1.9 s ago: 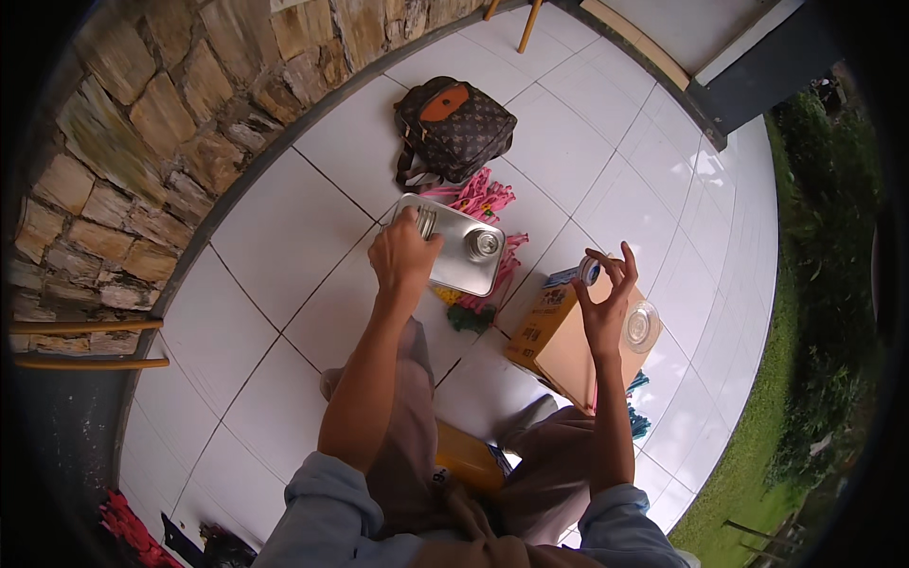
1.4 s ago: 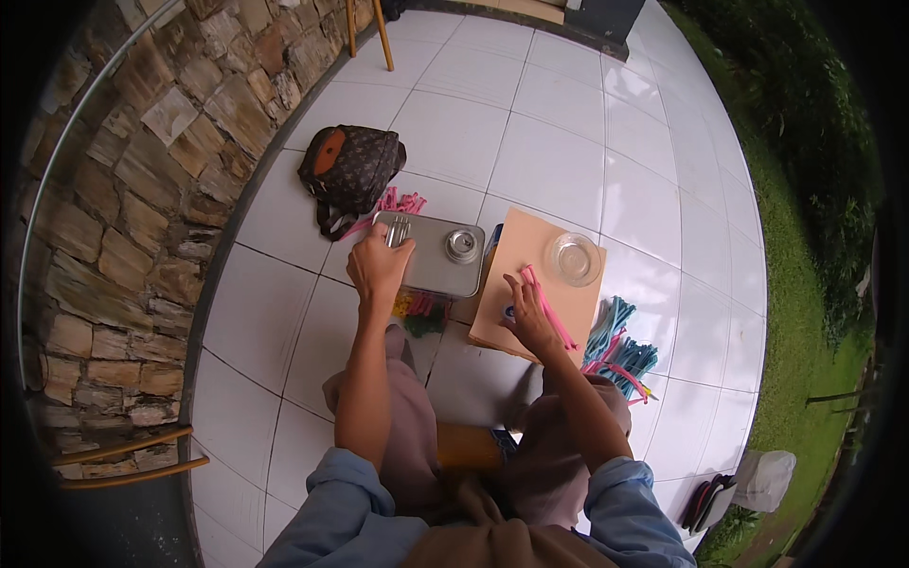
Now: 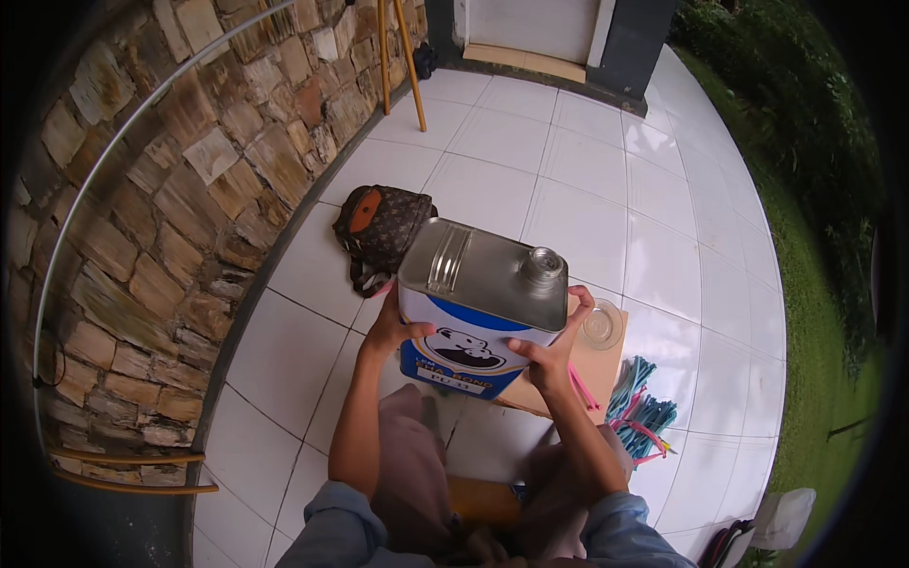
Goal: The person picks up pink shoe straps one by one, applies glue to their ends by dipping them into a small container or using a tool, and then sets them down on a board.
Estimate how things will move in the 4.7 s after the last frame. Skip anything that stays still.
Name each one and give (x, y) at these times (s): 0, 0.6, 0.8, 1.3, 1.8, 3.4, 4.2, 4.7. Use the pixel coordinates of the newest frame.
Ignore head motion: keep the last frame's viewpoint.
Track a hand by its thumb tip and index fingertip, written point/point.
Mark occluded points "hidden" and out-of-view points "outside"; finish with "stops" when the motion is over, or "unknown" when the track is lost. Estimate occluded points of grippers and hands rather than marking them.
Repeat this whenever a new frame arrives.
blue and white metal glue can: (476, 312) (578, 297) (573, 304) (584, 300) stops
left hand: (434, 330)/(418, 269) (556, 316)/(587, 222) (563, 314)/(601, 234) (582, 304)/(610, 242) (587, 296)/(610, 241) (594, 290)/(613, 238) (598, 290)/(614, 237) (589, 291)/(603, 237)
right hand: (507, 339)/(570, 283) (582, 327)/(558, 315) (580, 334)/(546, 323) (592, 331)/(543, 318) (593, 327)/(546, 311) (599, 325)/(549, 309) (597, 322)/(550, 303) (595, 325)/(547, 310)

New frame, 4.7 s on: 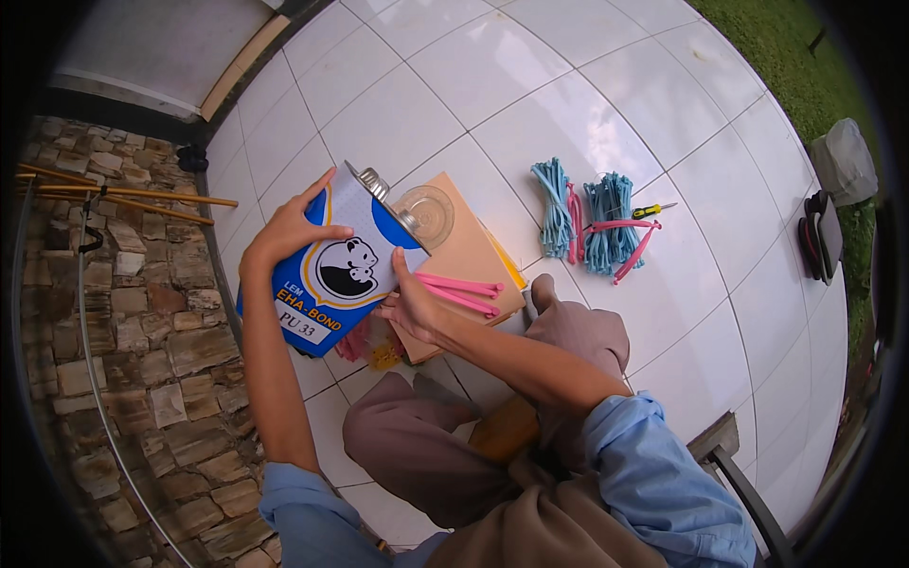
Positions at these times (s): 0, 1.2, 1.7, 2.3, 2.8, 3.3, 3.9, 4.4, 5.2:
blue and white metal glue can: (335, 261) (344, 275) (316, 292) (293, 349) (339, 392) (348, 404) stops
small blue and white cap: hidden hidden hidden hidden (419, 321) (419, 321) (419, 321) (419, 321) (291, 390)
left hand: (352, 237)/(331, 170) (333, 275)/(304, 199) (311, 337)/(260, 302) (319, 384)/(276, 373) (356, 419)/(309, 414) (373, 425)/(332, 423) (331, 378)/(296, 370) (433, 292)/(421, 276) (313, 372)/(306, 368)
right hand: (400, 245)/(373, 263) (388, 261)/(381, 265) (349, 294)/(364, 254) (310, 323)/(309, 278) (351, 362)/(352, 347) (362, 388)/(353, 372) (368, 375)/(356, 368) (450, 298)/(431, 277) (322, 380)/(286, 356)

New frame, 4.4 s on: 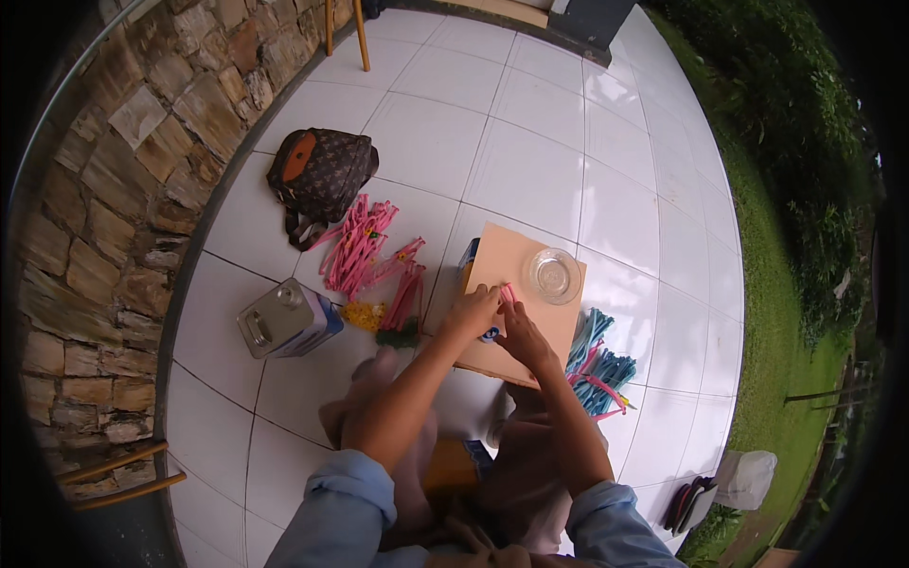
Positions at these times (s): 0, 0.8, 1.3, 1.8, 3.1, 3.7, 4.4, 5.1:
small blue and white cap: (489, 334) (335, 270) (290, 290) (296, 292) (284, 291) stops
joined pair of pink shoe straps: (508, 298) (508, 298) (508, 298) (508, 298) (530, 342) (548, 279) (595, 326) (613, 328)
left hand: (489, 318)/(492, 299) (342, 271)/(334, 259) (302, 292)/(293, 290) (303, 293)/(301, 289) (514, 301)/(525, 300) (541, 263)/(527, 276) (573, 329)/(541, 341) (584, 309)/(546, 334)
right hand: (494, 333)/(499, 306) (346, 287)/(351, 235) (305, 302)/(296, 263) (308, 289)/(312, 265) (565, 306)/(571, 289) (653, 300)/(647, 297) (651, 338)/(682, 283) (681, 327)/(683, 291)

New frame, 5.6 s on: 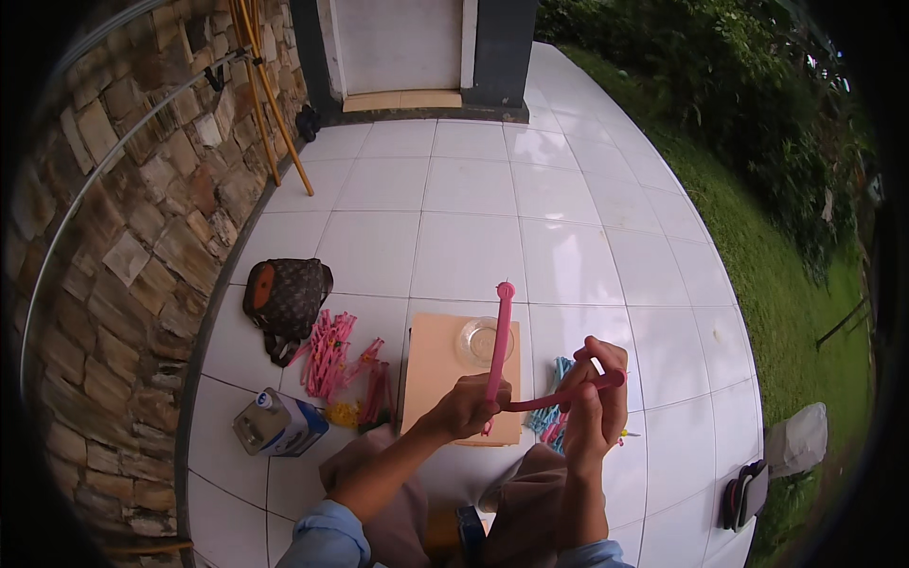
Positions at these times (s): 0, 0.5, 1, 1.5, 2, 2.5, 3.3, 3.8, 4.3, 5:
joined pair of pink shoe straps: (497, 400) (548, 388) (519, 368) (571, 378) (541, 403) (525, 381) stops
left hand: (502, 402)/(495, 404) (532, 402)/(529, 385) (510, 375)/(514, 363) (431, 333)/(398, 312) (504, 386)/(496, 377) (488, 382)/(485, 375) (480, 391)/(489, 372) (496, 398)/(499, 372) stops
right hand: (585, 383)/(585, 335) (596, 349)/(575, 328) (522, 373)/(512, 353) (575, 359)/(566, 363) (539, 412)/(537, 384) (527, 393)/(530, 381) (521, 386)/(528, 379) (521, 388)/(528, 379) (526, 386)/(540, 368) (526, 387)/(536, 368)

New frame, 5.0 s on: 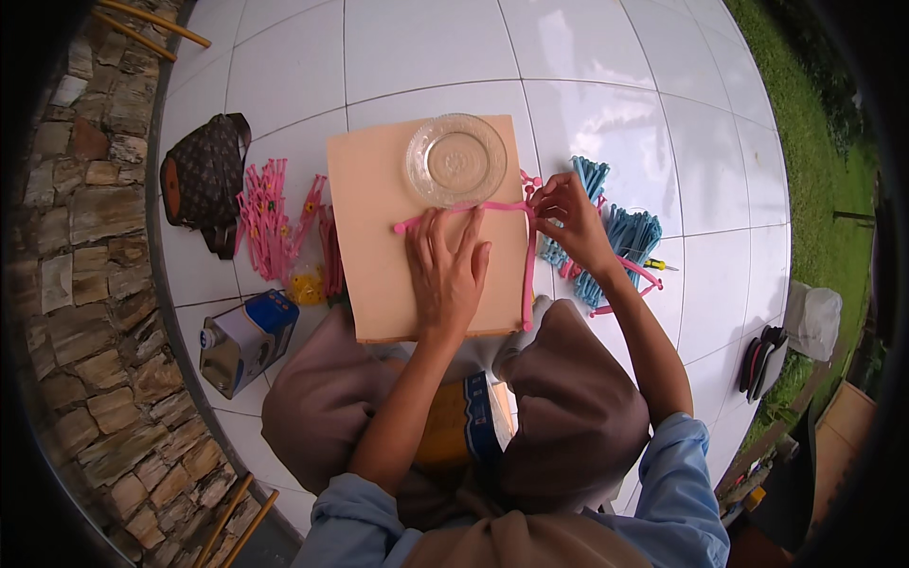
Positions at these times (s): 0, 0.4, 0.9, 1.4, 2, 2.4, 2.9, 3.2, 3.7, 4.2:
joined pair of pink shoe straps: (527, 209) (527, 208) (526, 207) (529, 209) (504, 206) (497, 205) (528, 209) stops
right hand: (534, 222)/(547, 192) (532, 223)/(553, 200) (536, 227)/(540, 208) (538, 230)/(539, 216) (532, 216)/(483, 167) (537, 206)/(475, 171) (540, 229)/(506, 203) (536, 229)/(503, 204) (537, 231)/(502, 201) (532, 230)/(534, 184)

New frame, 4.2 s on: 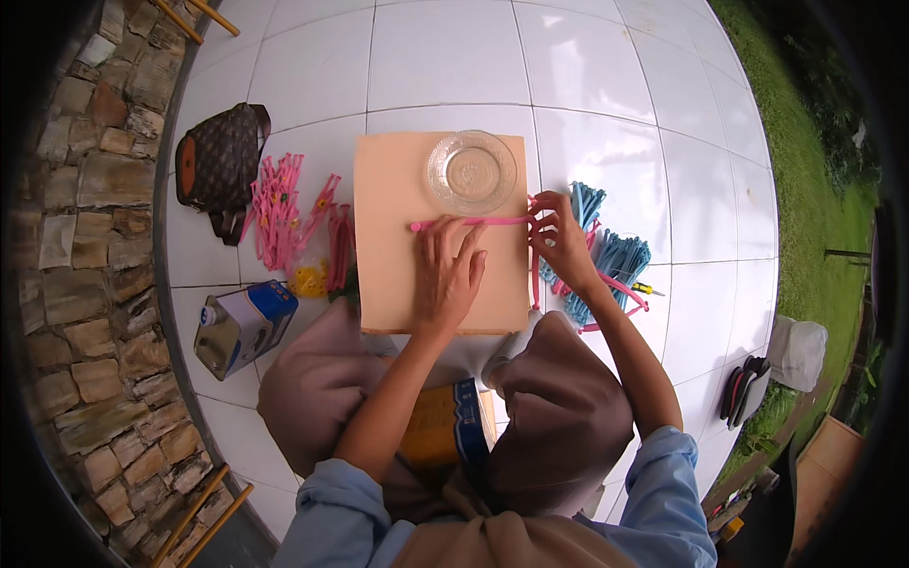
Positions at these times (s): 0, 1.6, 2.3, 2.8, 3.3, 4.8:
joined pair of pink shoe straps: (525, 220) (315, 300) (429, 293) (423, 320) (448, 339) (636, 376)
left hand: (481, 255)/(483, 223) (181, 319)/(158, 258) (448, 342)/(415, 326) (424, 309)/(423, 313) (418, 303)/(430, 279) (482, 341)/(481, 317)
right hand: (531, 242)/(537, 200) (497, 350)/(523, 170) (615, 389)/(719, 217) (502, 322)/(608, 172) (562, 347)/(680, 218) (648, 360)/(696, 261)

